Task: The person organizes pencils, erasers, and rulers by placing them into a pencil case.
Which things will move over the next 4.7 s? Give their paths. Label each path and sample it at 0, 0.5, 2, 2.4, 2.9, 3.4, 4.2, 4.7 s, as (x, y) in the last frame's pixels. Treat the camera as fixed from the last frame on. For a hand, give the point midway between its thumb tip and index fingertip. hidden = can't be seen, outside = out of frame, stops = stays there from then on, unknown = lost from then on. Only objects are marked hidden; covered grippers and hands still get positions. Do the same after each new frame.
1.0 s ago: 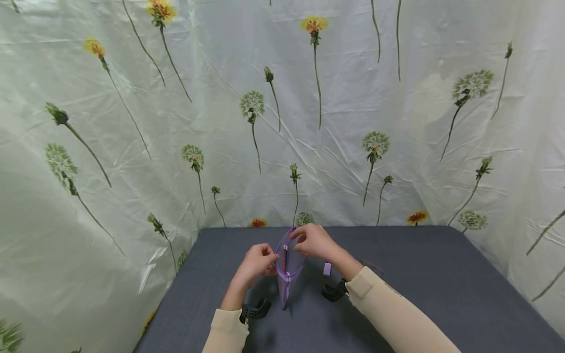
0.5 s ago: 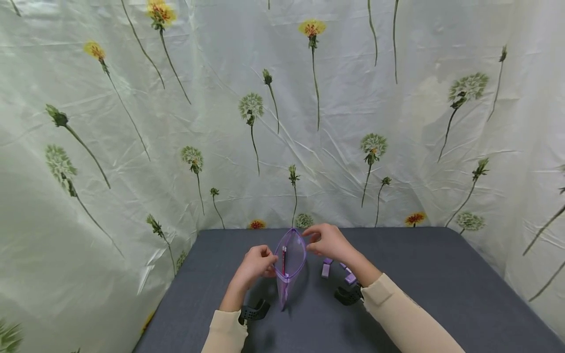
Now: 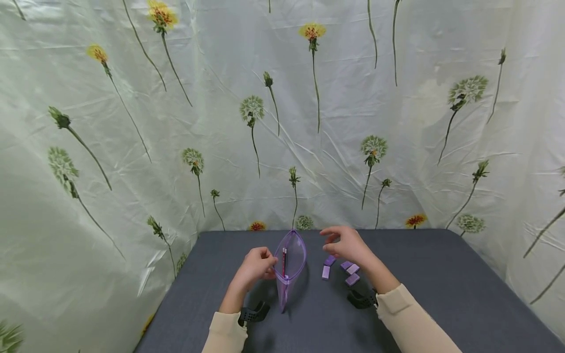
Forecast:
right hand: (319, 242) (342, 247) (366, 274) (366, 275) (366, 276) (366, 275) (371, 272) (373, 267)

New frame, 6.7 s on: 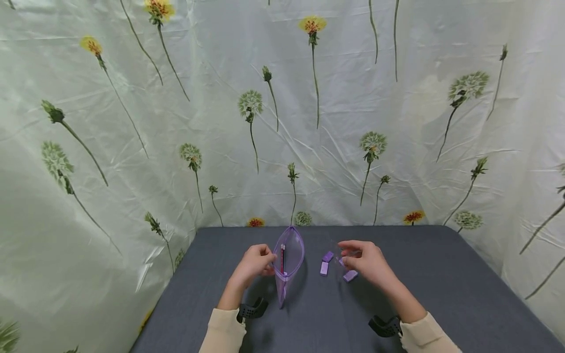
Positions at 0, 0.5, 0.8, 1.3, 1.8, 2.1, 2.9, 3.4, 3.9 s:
clear plastic ruler: (338, 263) (313, 255) (303, 251) (296, 249) (291, 252) (290, 255) (291, 258) hidden hidden
right hand: (339, 253) (314, 247) (304, 243) (297, 237) (291, 241) (290, 244) (290, 242) (296, 238) (315, 242)

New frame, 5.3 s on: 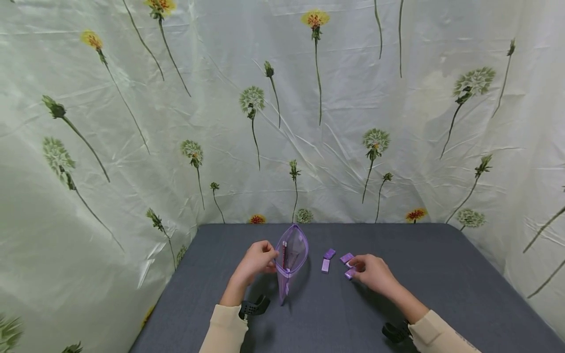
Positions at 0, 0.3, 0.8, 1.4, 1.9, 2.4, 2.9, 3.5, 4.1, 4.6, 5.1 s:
purple eraser: (350, 274) (352, 274) (348, 277) (348, 278) (343, 278) (337, 274) (330, 263) (318, 253) (304, 243) (292, 248) (289, 254)
left hand: (273, 256) (272, 256) (273, 256) (273, 256) (272, 256) (270, 257) (267, 259) (262, 258) (267, 258) stops
right hand: (350, 273) (351, 277) (351, 282) (351, 283) (347, 283) (339, 278) (332, 268) (319, 257) (305, 249) (294, 251) (291, 257)

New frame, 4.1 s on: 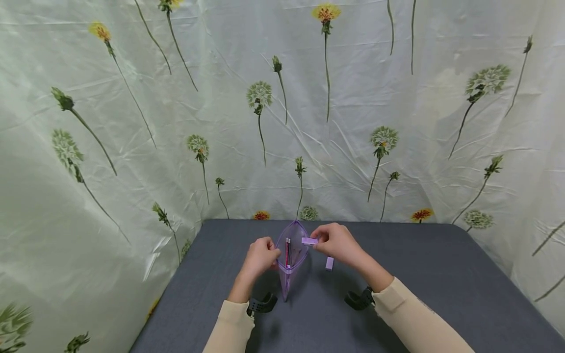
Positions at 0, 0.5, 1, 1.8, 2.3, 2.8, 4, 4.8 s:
purple eraser: (310, 241) (298, 246) (294, 252) (286, 264) hidden hidden hidden hidden
right hand: (311, 246) (299, 249) (295, 255) (288, 259) (290, 252) (307, 242) (345, 252) (356, 258)

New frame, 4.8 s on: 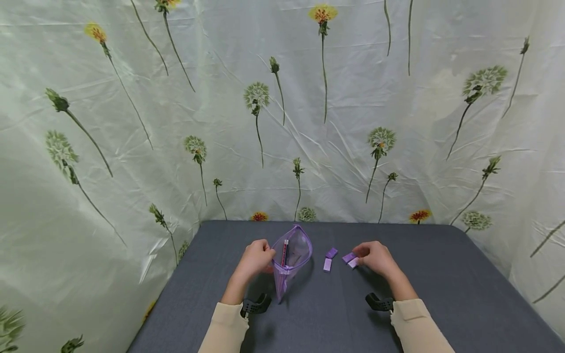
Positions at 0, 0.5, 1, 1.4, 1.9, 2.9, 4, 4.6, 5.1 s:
purple eraser: (354, 263) (353, 263) (352, 266) (351, 266) (352, 266) (339, 253) (301, 251) (291, 258) hidden
right hand: (354, 259) (357, 265) (355, 269) (354, 271) (354, 270) (341, 257) (303, 256) (292, 261) (291, 260)

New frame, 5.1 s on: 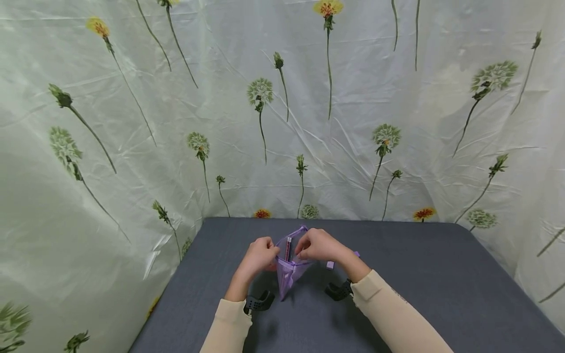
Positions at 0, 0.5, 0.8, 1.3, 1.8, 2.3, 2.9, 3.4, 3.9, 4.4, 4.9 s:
right hand: (294, 258) (307, 246) (319, 244) (329, 252) (331, 262) (331, 264) (331, 270) (334, 271) (337, 269) (334, 266) (326, 261)

